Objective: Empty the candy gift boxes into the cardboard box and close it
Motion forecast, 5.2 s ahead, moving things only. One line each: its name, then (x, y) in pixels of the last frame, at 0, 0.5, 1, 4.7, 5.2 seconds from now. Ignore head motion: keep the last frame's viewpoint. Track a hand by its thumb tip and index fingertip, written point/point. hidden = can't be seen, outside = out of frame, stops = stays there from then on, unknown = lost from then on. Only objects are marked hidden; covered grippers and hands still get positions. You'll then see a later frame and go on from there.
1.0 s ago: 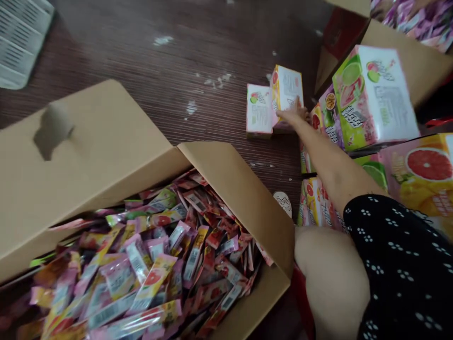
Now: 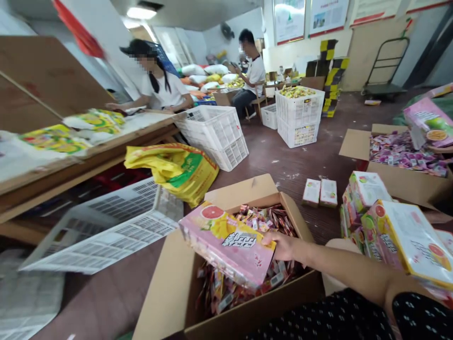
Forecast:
pink grapefruit candy gift box: (226, 244) (253, 223) (249, 218) (262, 220) (251, 214)
right hand: (264, 243)/(240, 240) (273, 222)/(258, 225) (273, 227)/(256, 226) (260, 205)/(256, 212) (261, 200)/(255, 209)

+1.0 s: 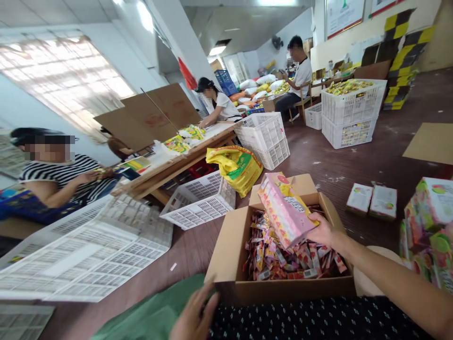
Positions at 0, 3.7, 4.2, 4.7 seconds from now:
pink grapefruit candy gift box: (285, 209) (297, 214) (287, 207) (289, 201)
left hand: (219, 290)/(220, 278) (273, 215)/(266, 213) unknown
right hand: (306, 218)/(291, 215) (296, 200)/(292, 206) (297, 195)/(291, 202) (300, 207)/(289, 199)

